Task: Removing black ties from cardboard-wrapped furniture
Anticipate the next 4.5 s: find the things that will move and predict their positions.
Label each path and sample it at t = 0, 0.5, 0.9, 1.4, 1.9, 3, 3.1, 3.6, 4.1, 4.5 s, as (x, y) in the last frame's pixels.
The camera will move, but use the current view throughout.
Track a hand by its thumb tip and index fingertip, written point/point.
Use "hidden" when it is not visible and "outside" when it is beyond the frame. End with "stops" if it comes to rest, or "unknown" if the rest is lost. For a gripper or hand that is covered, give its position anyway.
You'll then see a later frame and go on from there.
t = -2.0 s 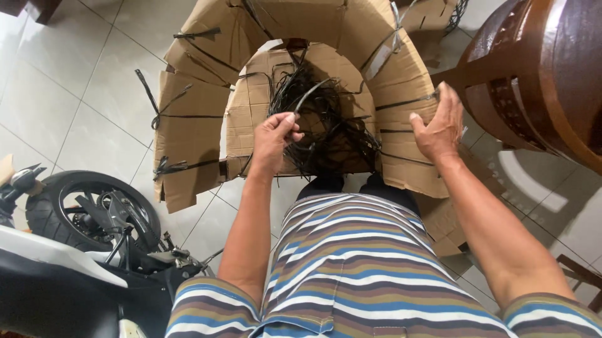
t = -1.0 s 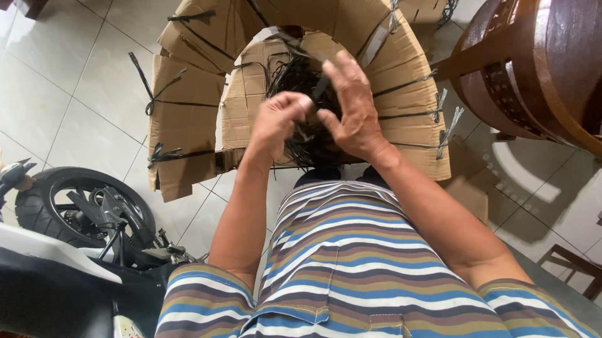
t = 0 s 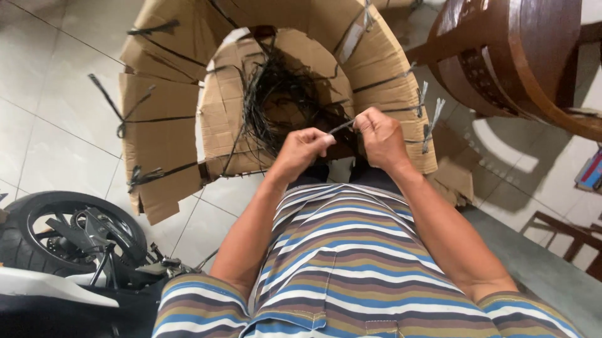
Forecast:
black plastic tie strand: (341, 127) (305, 120) (329, 115) (358, 109) hidden (415, 33) (421, 48) (412, 16) (408, 35) (405, 42)
left hand: (331, 140)/(331, 141) (297, 120)/(300, 120) (312, 106)/(313, 111) (322, 96)/(320, 102) (312, 99)/(309, 105) (334, 60)/(326, 76) (342, 54)/(334, 69) (414, 21)/(411, 32) (406, 51)/(405, 41) (365, 41)/(368, 40)
right hand: (360, 119)/(358, 128) (397, 141)/(390, 141) (430, 137)/(421, 139) (382, 97)/(375, 97) (343, 70)/(339, 85) (458, 9)/(446, 28) (451, 14)/(440, 35) (415, 19)/(404, 38) (415, 23)/(407, 43) (469, 7)/(449, 20)

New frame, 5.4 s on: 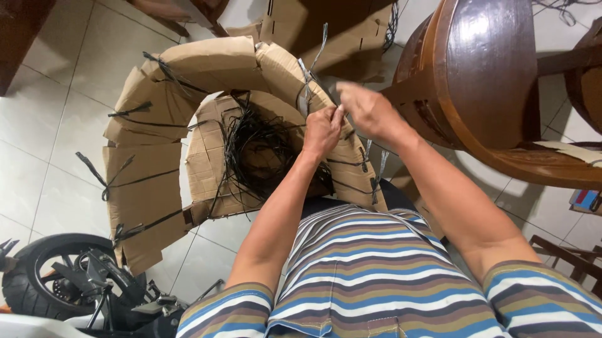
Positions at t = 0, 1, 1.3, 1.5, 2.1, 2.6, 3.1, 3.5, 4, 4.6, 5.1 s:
black plastic tie strand: (339, 105) (331, 111) (332, 116) (335, 116) (330, 119) (325, 127) (336, 115) (335, 119) (338, 119) (343, 113) (349, 116)
left hand: (345, 108)/(343, 124) (322, 98)/(323, 101) (325, 125)/(322, 116) (336, 124)/(332, 118) (309, 132)/(311, 145) (307, 145)/(307, 160) (305, 114)/(312, 130) (306, 116)/(304, 131) (333, 126)/(322, 139) (336, 114)/(342, 122) (340, 116)/(336, 95)
right hand: (348, 97)/(337, 95) (338, 123)/(337, 121) (341, 117)/(340, 118) (340, 117)/(339, 118) (352, 101)/(358, 102) (344, 102)/(340, 116) (375, 79)/(377, 90) (372, 84)/(370, 92) (340, 116)/(357, 118) (341, 114)/(351, 124) (357, 116)/(358, 119)

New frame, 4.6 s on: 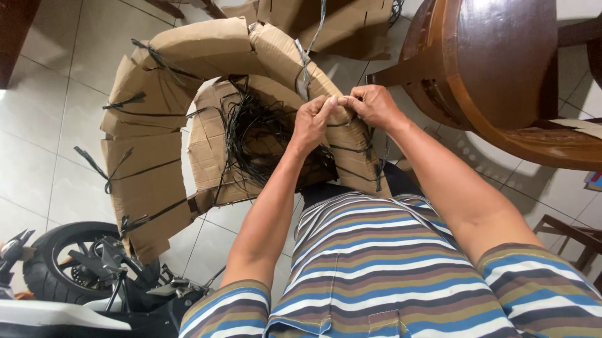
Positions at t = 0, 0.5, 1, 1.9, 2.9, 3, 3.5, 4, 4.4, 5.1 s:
left hand: (335, 100)/(341, 108) (339, 102)/(334, 79) (346, 100)/(343, 101) (336, 92)/(338, 98) (337, 106)/(329, 83) (338, 106)/(329, 82) (333, 103)/(334, 83) (336, 104)/(338, 98) (337, 102)/(335, 105) (334, 95)/(339, 97)
right hand: (341, 100)/(352, 109) (357, 101)/(358, 104) (351, 82)/(356, 87) (343, 101)/(347, 101) (344, 101)/(340, 98) (343, 101)/(340, 98) (341, 99)/(344, 104) (342, 101)/(340, 103) (343, 100)/(343, 102) (379, 75)/(374, 92)

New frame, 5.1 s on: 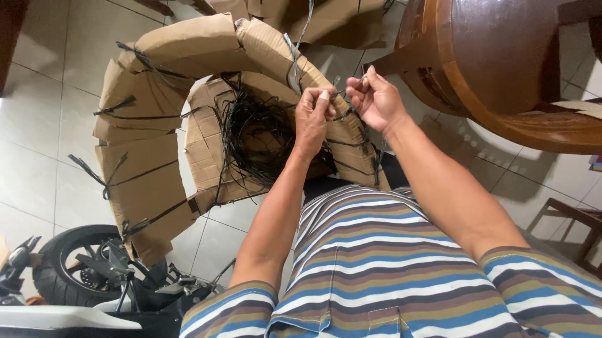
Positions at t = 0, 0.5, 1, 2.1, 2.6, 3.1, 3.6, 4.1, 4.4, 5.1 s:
black plastic tie strand: (340, 93) (341, 94) (323, 117) stops
left hand: (326, 91)/(332, 93) (324, 96)/(327, 103) (274, 176)/(272, 175) (287, 237)/(291, 231) (291, 265)/(290, 255) (270, 258)/(267, 250) (165, 226)/(125, 222) (142, 222)/(119, 216) (136, 226)/(112, 218) (160, 216)/(117, 208)
right hand: (373, 67)/(369, 85) (374, 59)/(366, 66) (350, 138)/(370, 104) (352, 145)/(359, 113) (360, 173)/(365, 149) (363, 226)/(353, 214) (313, 229)/(310, 220) (233, 207)/(234, 195) (235, 197)/(238, 185) (245, 199)/(245, 188)

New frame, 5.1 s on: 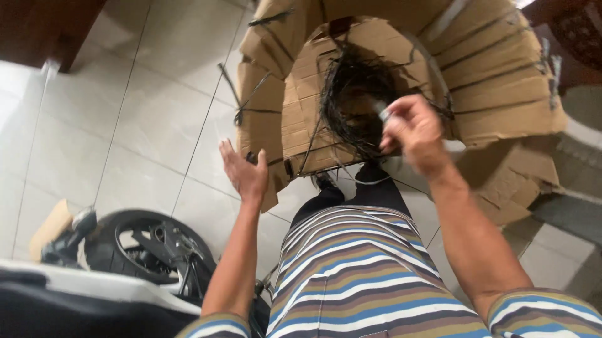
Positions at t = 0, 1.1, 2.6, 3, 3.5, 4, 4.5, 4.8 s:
black plastic tie strand: (381, 110) (362, 173) (378, 169) (377, 160) (377, 166) (376, 162) (381, 155) (377, 156)
left hand: (263, 154)/(226, 139) (358, 177)/(357, 178) (364, 171)/(362, 180) (364, 168)/(364, 172) (362, 172)/(359, 177) (355, 171)/(354, 176) (354, 174)/(354, 176) (343, 166)/(343, 169)
right hand: (389, 120)/(391, 107) (369, 176)/(368, 167) (403, 145)/(403, 178) (388, 152)/(390, 157) (407, 144)/(408, 168) (398, 146)/(398, 166) (405, 139)/(407, 143) (418, 133)/(416, 165)

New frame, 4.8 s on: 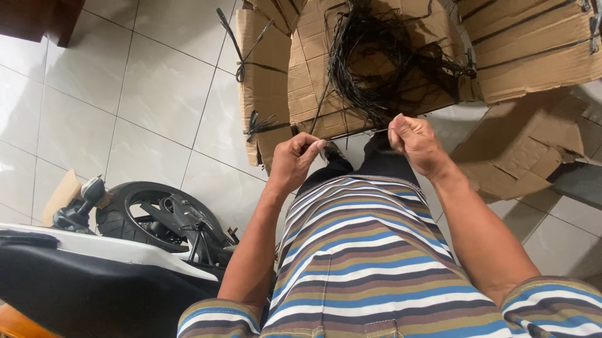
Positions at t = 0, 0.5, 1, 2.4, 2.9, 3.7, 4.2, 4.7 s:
black plastic tie strand: (357, 133) (355, 131) (358, 130) (273, 136) (292, 97) (281, 100) (243, 95) (306, 72)
left hand: (322, 144)/(322, 147) (322, 147)/(323, 150) (319, 148)/(320, 152) (221, 161)/(225, 164) (217, 159)/(222, 160) (265, 96)/(272, 94) (172, 97)/(182, 96) (284, 59)/(293, 60)
right hand: (400, 108)/(397, 142) (385, 114)/(387, 115) (415, 98)/(410, 127) (318, 120)/(316, 117) (305, 98)/(312, 99) (300, 99)/(306, 105) (330, 100)/(332, 105) (326, 82)/(326, 89)

